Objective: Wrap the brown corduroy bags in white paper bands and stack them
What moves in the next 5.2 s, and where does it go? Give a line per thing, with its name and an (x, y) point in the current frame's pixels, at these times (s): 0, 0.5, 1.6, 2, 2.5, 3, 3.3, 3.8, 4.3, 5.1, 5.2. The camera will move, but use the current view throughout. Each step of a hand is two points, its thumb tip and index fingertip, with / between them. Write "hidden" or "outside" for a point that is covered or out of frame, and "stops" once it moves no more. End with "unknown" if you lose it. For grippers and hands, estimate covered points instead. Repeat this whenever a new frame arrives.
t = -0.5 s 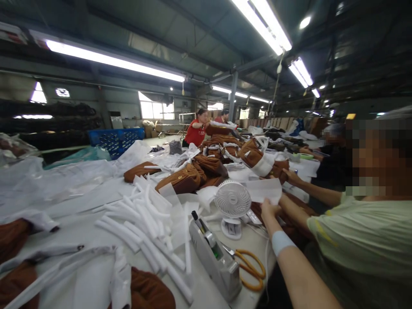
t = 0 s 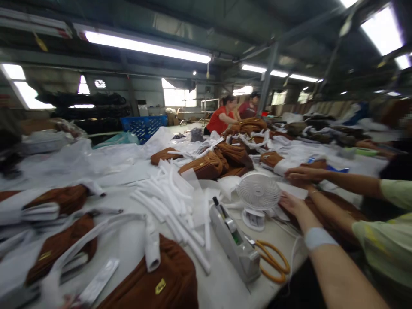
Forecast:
brown corduroy bag: hidden outside outside (123, 302) (124, 300) (119, 295) (121, 293) (117, 302) (119, 305) (114, 299) (117, 305)
white paper band: (115, 243) (115, 243) (115, 243) (115, 243) outside outside outside stops

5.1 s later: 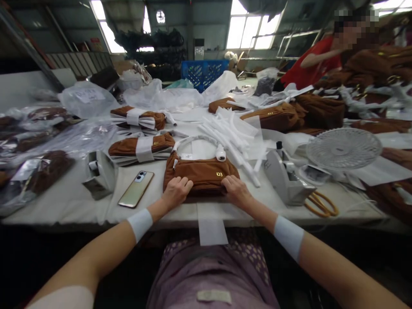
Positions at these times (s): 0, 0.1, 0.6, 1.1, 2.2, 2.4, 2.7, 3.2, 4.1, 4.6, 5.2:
left hand: (188, 188)/(189, 190) (188, 189)/(189, 192) (165, 186)/(168, 188) (185, 196)/(185, 184) (164, 193)/(169, 194) (169, 194)/(173, 189) (201, 191)/(198, 186) (202, 187)/(201, 190) (195, 200)/(208, 197) (190, 203)/(202, 197) (165, 180)/(165, 177)
right hand: (224, 190)/(223, 189) (226, 190)/(223, 193) (231, 184)/(231, 183) (231, 193)/(234, 190) (234, 194)/(234, 193) (222, 191)/(232, 188) (217, 191)/(224, 185) (219, 188)/(223, 191) (235, 201)/(224, 198) (202, 193)/(198, 175) (204, 188)/(199, 172)

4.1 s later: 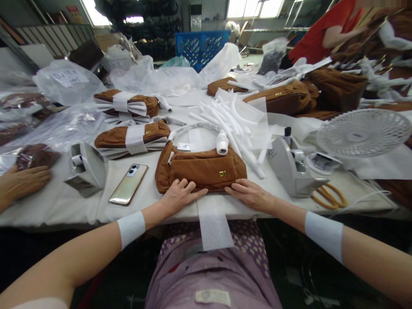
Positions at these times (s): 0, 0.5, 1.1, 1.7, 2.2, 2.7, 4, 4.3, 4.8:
left hand: (193, 193)/(207, 190) (187, 196)/(200, 190) (159, 173)/(159, 169) (160, 172)/(162, 178) (169, 179)/(164, 180) (152, 180)/(154, 173) (193, 184)/(203, 180) (195, 184)/(197, 185) (193, 188)/(209, 186)
right hand: (237, 194)/(225, 190) (200, 185)/(195, 167) (202, 180)/(197, 163) (202, 179)/(197, 163) (203, 178)/(198, 163) (203, 182)/(198, 164) (234, 181)/(231, 181) (233, 180)/(235, 186) (226, 185)/(228, 182)

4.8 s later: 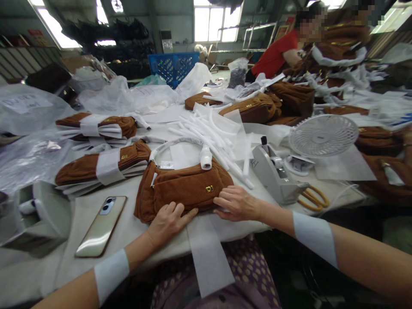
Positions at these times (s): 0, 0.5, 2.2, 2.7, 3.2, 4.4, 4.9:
white paper sheet: (236, 135) (236, 135) hidden (248, 134) (218, 245) (202, 206) (208, 210)
right hand: (214, 208)/(215, 202) (193, 211)/(186, 185) unknown

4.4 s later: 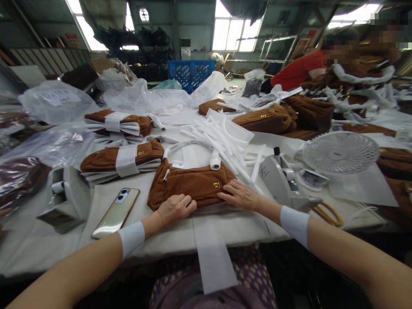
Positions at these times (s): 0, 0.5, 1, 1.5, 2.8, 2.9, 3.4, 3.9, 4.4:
white paper sheet: (209, 209) (217, 212) (216, 213) (216, 214) (193, 213) (192, 212) (195, 211) (199, 212) (203, 211)
white foam tube: (256, 168) (256, 168) (259, 163) (255, 176) (214, 213) (216, 210) (212, 211) hidden hidden
left hand: (189, 204)/(192, 204) (184, 208)/(208, 204) unknown
right hand: (225, 196)/(218, 194) (229, 195)/(227, 186) (257, 168)/(259, 162) (258, 192)/(254, 192) (207, 212)/(204, 210) (208, 214)/(205, 210) (204, 216)/(201, 212) (215, 210)/(208, 207) (211, 208)/(212, 201)

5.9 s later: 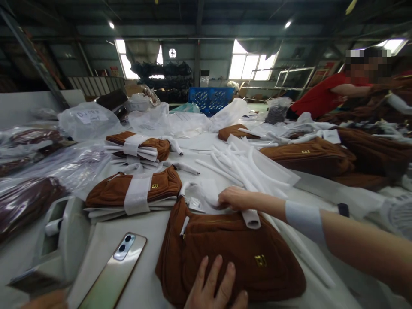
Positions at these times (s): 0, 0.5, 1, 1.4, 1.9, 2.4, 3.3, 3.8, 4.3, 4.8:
brown corduroy bag: (225, 255) (227, 258) (226, 253) (227, 257) (230, 255) (232, 252) (236, 255) (234, 259) (232, 262) (234, 263)
white paper band: (207, 189) (207, 189) (207, 189) (212, 200) (219, 203) (220, 203) (223, 198) (248, 235) (237, 267) (239, 282)
white paper sheet: hidden hidden hidden hidden (226, 304) (226, 304) (226, 304) (226, 304) (226, 304) (215, 302)
left hand: (240, 295)/(245, 292) (247, 300)/(249, 297) unknown
right hand: (226, 203)/(221, 205) (231, 218)/(218, 220) (223, 213)/(211, 212) (213, 189)/(217, 181) (213, 194)/(217, 197) (215, 193)/(217, 198) (219, 178)/(220, 180) (245, 236)/(252, 250) (255, 289)/(233, 265) outside

